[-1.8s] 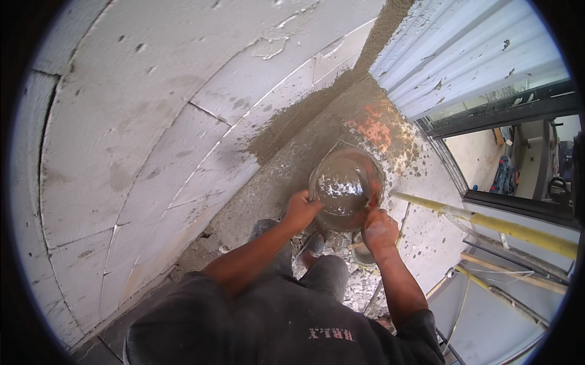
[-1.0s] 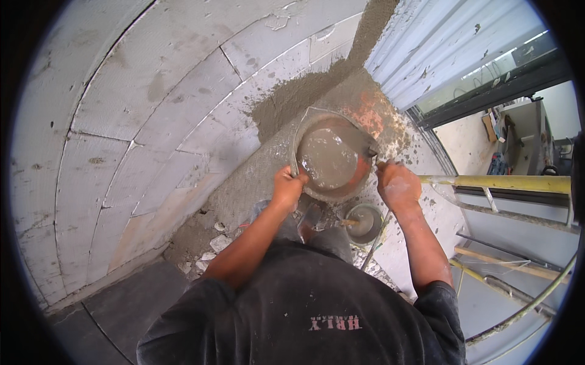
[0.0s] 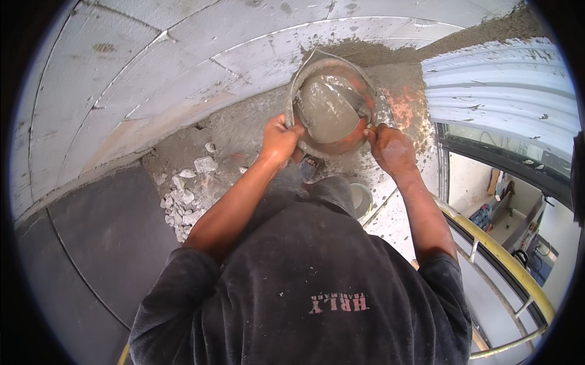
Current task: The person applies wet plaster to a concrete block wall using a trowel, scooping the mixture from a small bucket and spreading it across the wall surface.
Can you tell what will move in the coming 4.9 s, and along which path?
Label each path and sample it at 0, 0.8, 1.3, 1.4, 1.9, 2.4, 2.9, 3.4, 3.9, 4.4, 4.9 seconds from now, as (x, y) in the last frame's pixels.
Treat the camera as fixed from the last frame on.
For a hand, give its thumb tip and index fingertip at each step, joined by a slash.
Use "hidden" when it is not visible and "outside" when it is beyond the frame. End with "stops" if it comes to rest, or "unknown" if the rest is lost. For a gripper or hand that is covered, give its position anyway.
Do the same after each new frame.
mortar-coated orange bucket with wire handle: (331, 107) (317, 135) (274, 145) (264, 141) (254, 123) (262, 126) (261, 128) (273, 127) (277, 130) (297, 112) (285, 101)
steel trowel with wooden handle: (354, 100) (334, 113) (284, 162) (274, 159) (265, 101) (276, 102) (262, 152) (301, 127) (277, 150) (309, 130) (456, 154)
left hand: (301, 131)/(302, 128) (290, 154)/(290, 151) (252, 161)/(252, 158) (243, 159)/(244, 156) (234, 147)/(233, 143) (239, 150)/(237, 146) (235, 148)/(234, 144) (243, 143)/(241, 140) (247, 146)/(244, 142) (262, 128)/(261, 120) (249, 121)/(248, 107)
right hand: (369, 132)/(379, 136) (363, 142)/(367, 137) (302, 169)/(317, 171) (293, 172)/(308, 181) (288, 118)/(299, 113) (303, 119)/(315, 119) (282, 169)/(295, 185) (309, 160)/(319, 165) (292, 172)/(298, 191) (320, 161)/(316, 179) (432, 166)/(430, 164)

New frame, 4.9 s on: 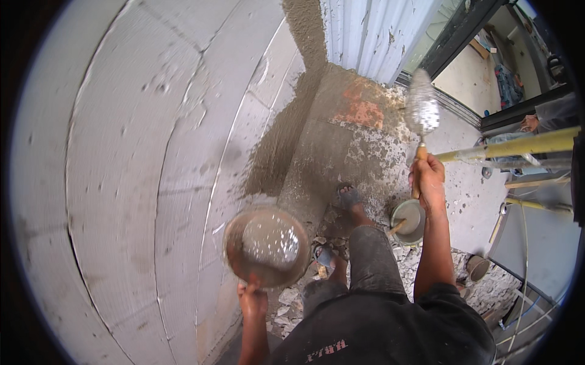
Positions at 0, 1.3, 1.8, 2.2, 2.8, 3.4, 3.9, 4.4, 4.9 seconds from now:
mortar-coated orange bucket with wire handle: (267, 246) (307, 158) (302, 158) (273, 194) (296, 160) (309, 141) (287, 189) (280, 211) (286, 217)
steel trowel with wooden handle: (422, 119) (318, 164) (408, 77) (274, 5) (308, 144) (344, 124) (384, 65) (284, 137) (300, 224)
left hand: (258, 284)/(250, 274) (293, 195)/(289, 190) (286, 196)/(279, 185) (265, 232)/(256, 223) (290, 200)/(283, 195) (299, 180)/(293, 172) (276, 227)/(266, 219) (272, 251)/(264, 244) (275, 247)/(270, 248)
right hand: (416, 159)/(413, 161) (359, 171)/(370, 182) (411, 116)/(408, 121) (269, 54)/(278, 54) (354, 155)/(352, 144) (384, 151)/(386, 159) (358, 100)/(364, 98) (331, 177)/(329, 166) (333, 239)/(339, 246)

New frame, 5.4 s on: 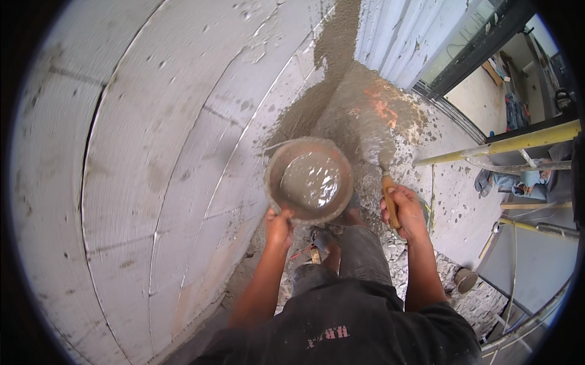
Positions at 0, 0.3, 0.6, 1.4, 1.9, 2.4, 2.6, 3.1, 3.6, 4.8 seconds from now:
mortar-coated orange bucket with wire handle: (309, 181) (300, 193) (286, 202) (279, 215) (265, 243) (257, 245) (263, 271) (271, 307) (268, 341) outside
steel trowel with wooden handle: (380, 151) (363, 94) (319, 24) (303, 222) (276, 238) (276, 228) (249, 251) (265, 306) (274, 327) (266, 354)
left hand: (289, 214)/(283, 205) (287, 228)/(279, 215) (281, 233)/(271, 222) (266, 246)/(257, 242) (259, 270)/(251, 269) (269, 272)/(265, 270) (281, 290)/(276, 290) (290, 316)/(286, 315) (286, 345)/(280, 345) outside
right hand: (389, 189)/(383, 194) (342, 112)/(344, 114) (307, 88)/(311, 84) (330, 253)/(337, 240) (319, 258)/(322, 245) (321, 215)/(320, 207) (265, 212)/(265, 210) (253, 288)/(253, 284) (258, 319)/(254, 314) (248, 354)/(242, 349)

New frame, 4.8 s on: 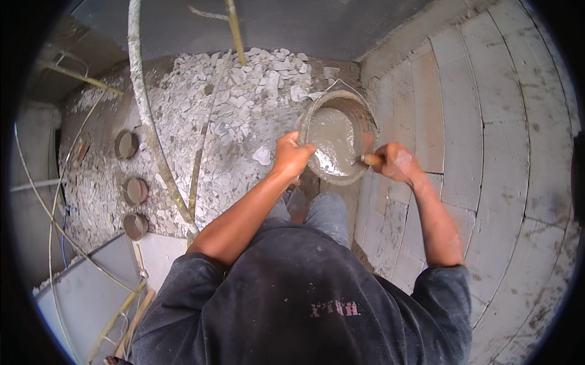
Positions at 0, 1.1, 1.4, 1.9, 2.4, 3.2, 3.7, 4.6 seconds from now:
mortar-coated orange bucket with wire handle: (338, 137) (270, 71) (292, 63) (311, 38) (271, 38) (332, 40) (285, 35) (322, 47)
steel trowel with wooden handle: (346, 157) (451, 49) (390, 21) (315, 61) (356, 25) (342, 57) (313, 39) (338, 65)
left hand: (314, 148)/(315, 139) (245, 94)/(241, 88) (269, 82)/(267, 77) (287, 52)/(289, 46) (243, 60)/(243, 55) (306, 47)/(310, 42) (254, 52)/(253, 47) (297, 54)/(300, 49)
right hand: (374, 164)/(380, 160) (448, 70)/(449, 78) (433, 40)/(438, 42) (353, 71)/(354, 69) (384, 48)/(380, 51) (374, 61)/(383, 63) (351, 70)/(349, 68) (376, 72)/(379, 70)

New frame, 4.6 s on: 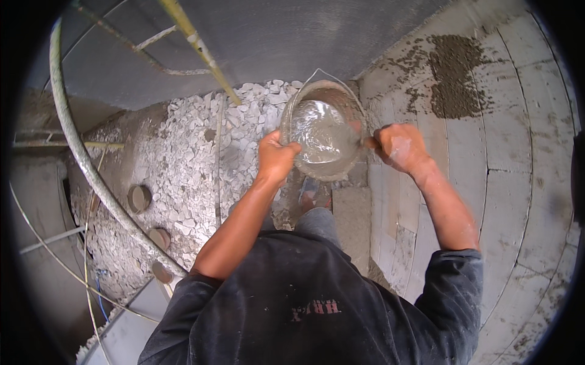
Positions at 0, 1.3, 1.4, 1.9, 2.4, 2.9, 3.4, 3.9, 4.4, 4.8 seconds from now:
mortar-coated orange bucket with wire handle: (324, 130) (327, 139) (334, 136) (281, 121) (265, 143) (325, 122) (284, 111) (263, 145) (315, 128) (291, 121)
steel trowel with wooden handle: (342, 141) (377, 130) (362, 133) (301, 128) (458, 80) (355, 117) (305, 120) (465, 61) (347, 118) (297, 137)
left hand: (298, 145)/(300, 136) (303, 156)/(302, 150) (309, 153)/(309, 146) (256, 151)/(253, 144) (245, 172)/(240, 166) (297, 142)/(298, 135) (259, 139)/(257, 134) (246, 175)/(240, 170) (289, 149)/(287, 145) (266, 145)/(264, 138)
right hand: (381, 146)/(385, 142) (403, 142)/(408, 140) (384, 143)/(391, 142) (348, 154)/(348, 141) (464, 114)/(464, 121) (385, 123)/(385, 123) (349, 147)/(348, 136) (473, 89)/(474, 96) (370, 121)/(375, 121) (334, 165)/(336, 154)

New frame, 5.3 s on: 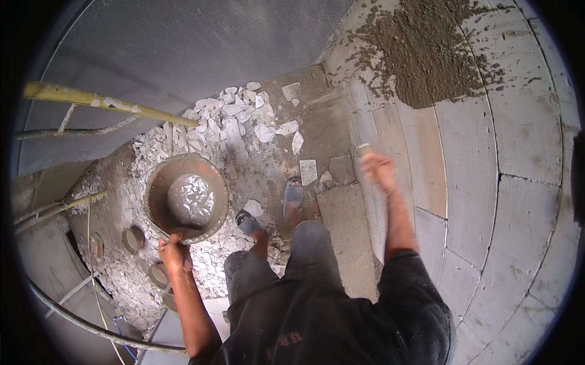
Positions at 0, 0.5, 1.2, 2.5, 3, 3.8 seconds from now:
mortar-coated orange bucket with wire handle: (186, 198) (234, 186) (228, 190) (247, 197) (191, 202) (242, 183)
steel trowel with wooden handle: (349, 126) (301, 177) (240, 211) (274, 208) (286, 151) (278, 175)
left hand: (179, 237)/(173, 231) (217, 212)/(211, 207) (208, 227)/(201, 219) (223, 216)/(219, 206) (177, 234)/(174, 228) (235, 200)/(230, 196)
right hand: (369, 159)/(363, 163) (357, 197)/(365, 196) (295, 235)/(294, 218) (306, 225)/(304, 210) (320, 175)/(319, 171) (315, 176)/(319, 173)

